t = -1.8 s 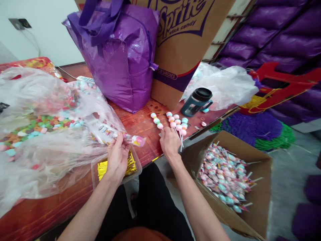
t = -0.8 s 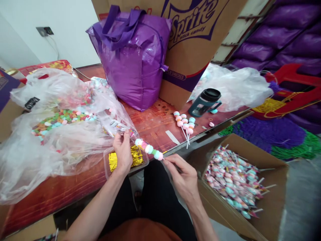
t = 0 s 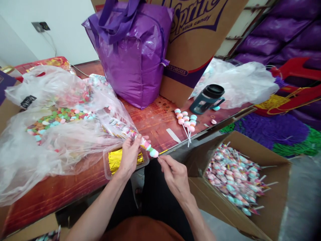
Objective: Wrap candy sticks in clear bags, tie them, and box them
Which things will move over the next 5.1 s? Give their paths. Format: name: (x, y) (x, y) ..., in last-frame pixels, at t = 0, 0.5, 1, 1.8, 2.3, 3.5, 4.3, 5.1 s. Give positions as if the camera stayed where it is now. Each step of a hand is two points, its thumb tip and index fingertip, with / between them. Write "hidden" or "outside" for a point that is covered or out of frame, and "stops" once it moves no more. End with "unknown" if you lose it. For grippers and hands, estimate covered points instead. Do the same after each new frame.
pastel candy stick with green jelly: (146, 145) (142, 138) (140, 135) (137, 131) (107, 128) (120, 129) (136, 132) (142, 133)
clear printed candy bag: (133, 136) (138, 133) (140, 134) (137, 131) (106, 127) (120, 128) (136, 131) (142, 132)
gold twist tie: hidden hidden hidden hidden hidden (128, 142) (130, 148) (137, 148)
left hand: (143, 134)/(143, 137) (149, 137)/(151, 141) (148, 136)/(150, 140) (149, 144)/(153, 143) (115, 141)/(115, 144) (119, 142)/(114, 142) (129, 145)/(128, 149) (138, 147)/(139, 147)

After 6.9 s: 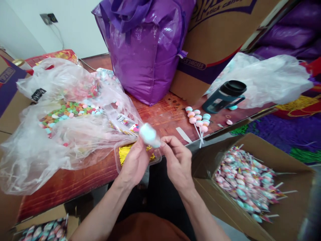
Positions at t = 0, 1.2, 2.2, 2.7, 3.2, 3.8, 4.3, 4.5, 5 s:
pastel candy stick with green jelly: (149, 135) (165, 134) hidden hidden hidden hidden hidden hidden hidden
clear printed candy bag: (149, 135) (164, 132) hidden hidden hidden hidden hidden hidden hidden
pastel candy stick with orange jelly: (191, 115) (191, 115) (191, 115) (191, 115) (191, 115) (191, 115) (183, 135) (183, 140) (180, 145)
clear printed candy bag: hidden hidden (135, 124) (177, 134) (184, 148) (162, 133) (153, 130) (154, 131) (155, 133)
left hand: (144, 135)/(155, 139) (177, 149)/(179, 156) (133, 121)/(130, 124) (190, 144)/(181, 148) (186, 142)/(177, 146) (158, 128)/(149, 132) (152, 127)/(145, 130) stops
right hand: (160, 142)/(158, 147) (181, 160)/(174, 158) (212, 156)/(210, 153) (197, 144)/(193, 150) (204, 145)/(205, 161) (201, 129)/(199, 129) (211, 156)/(208, 160) (214, 160)/(211, 163) (216, 163)/(213, 166)

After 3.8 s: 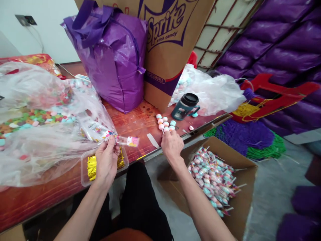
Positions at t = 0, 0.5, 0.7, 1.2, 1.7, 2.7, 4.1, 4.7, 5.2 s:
pastel candy stick with orange jelly: (160, 122) (147, 141) (147, 145) (144, 150) (143, 151) (138, 152) (133, 146) (124, 141) (103, 153)
clear printed candy bag: (123, 140) (117, 138) (118, 138) (118, 140) (117, 141) (118, 140) (127, 141) (124, 142) (100, 152)
left hand: (116, 136)/(113, 139) (113, 134)/(111, 138) (114, 134)/(112, 138) (113, 135)/(112, 136) (112, 135)/(111, 137) (124, 137)/(123, 139) (133, 141)/(134, 146) (133, 150)/(137, 151) (105, 171)/(115, 162)
right hand: (166, 135)/(165, 134) (166, 159)/(164, 162) (168, 163)/(165, 165) (168, 165)/(166, 168) (168, 166)/(167, 168) (160, 164)/(159, 171) (148, 163)/(146, 171) (136, 166)/(134, 176) (108, 173)/(108, 191)

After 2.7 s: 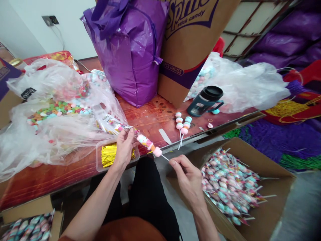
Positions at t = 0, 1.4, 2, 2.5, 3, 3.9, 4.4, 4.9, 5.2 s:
pastel candy stick with orange jelly: (149, 145) (144, 139) (134, 134) (109, 144) (74, 140) (103, 135) (108, 141) (110, 142) (108, 140)
clear printed candy bag: (130, 133) (139, 134) (136, 135) (113, 142) (81, 137) (109, 133) (115, 138) (117, 139) (115, 137)
left hand: (136, 129)/(134, 131) (145, 133)/(145, 140) (145, 142)/(149, 145) (118, 159)/(127, 153) (86, 150)/(86, 153) (106, 149)/(103, 148) (106, 149)/(108, 153) (107, 152)/(110, 155) (107, 154)/(111, 152)
right hand: (172, 159)/(170, 167) (159, 157)/(157, 164) (147, 159)/(145, 168) (120, 162)/(120, 178) (126, 147)/(123, 149) (115, 153)/(115, 156) (109, 154)/(113, 157) (114, 154)/(115, 158) (114, 153)/(114, 159)

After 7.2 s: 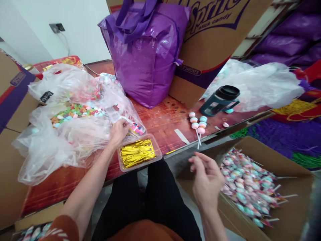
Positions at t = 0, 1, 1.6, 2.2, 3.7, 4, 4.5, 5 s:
candy stick with three pastel marshmallows: (194, 120) (194, 120) (193, 120) (161, 132) (154, 151) (153, 151) (151, 150) (149, 149)
clear printed candy bag: (131, 126) (153, 150) (140, 143) (124, 137) (127, 140) (127, 140) (130, 140) (132, 140)
left hand: (130, 125)/(129, 127) (152, 144)/(149, 149) (137, 137)/(134, 140) (121, 133)/(121, 138) (123, 133)/(122, 132) (122, 134)/(122, 135) (127, 136)/(127, 134) (137, 137)/(134, 137)
right hand: (195, 157)/(196, 154) (165, 147)/(167, 162) (199, 132)/(198, 132) (179, 147)/(175, 149) (179, 163)/(176, 165) (178, 163)/(175, 164) (174, 162)/(172, 162) (168, 162)/(166, 164)

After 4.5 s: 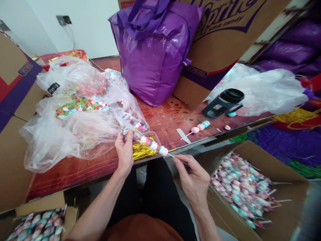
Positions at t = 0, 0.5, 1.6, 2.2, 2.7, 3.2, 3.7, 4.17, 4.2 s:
candy stick with three pastel marshmallows: (154, 146) (152, 145) (146, 145) (147, 146) (148, 145) (146, 139) (144, 140) (142, 142) (142, 142)
clear printed candy bag: (134, 135) (136, 135) (134, 133) (133, 131) (136, 132) (141, 132) (141, 135) (135, 134) (135, 134)
left hand: (132, 130)/(131, 129) (141, 132)/(138, 132) (138, 130)/(139, 132) (143, 133)/(142, 134) (143, 133)/(145, 137) (150, 137)/(152, 141) (146, 136)/(149, 141) (140, 131)/(143, 139) (140, 131)/(144, 139)
right hand: (176, 159)/(174, 159) (170, 158)/(168, 159) (160, 161)/(157, 166) (161, 162)/(158, 166) (164, 159)/(161, 166) (156, 157)/(153, 162) stops

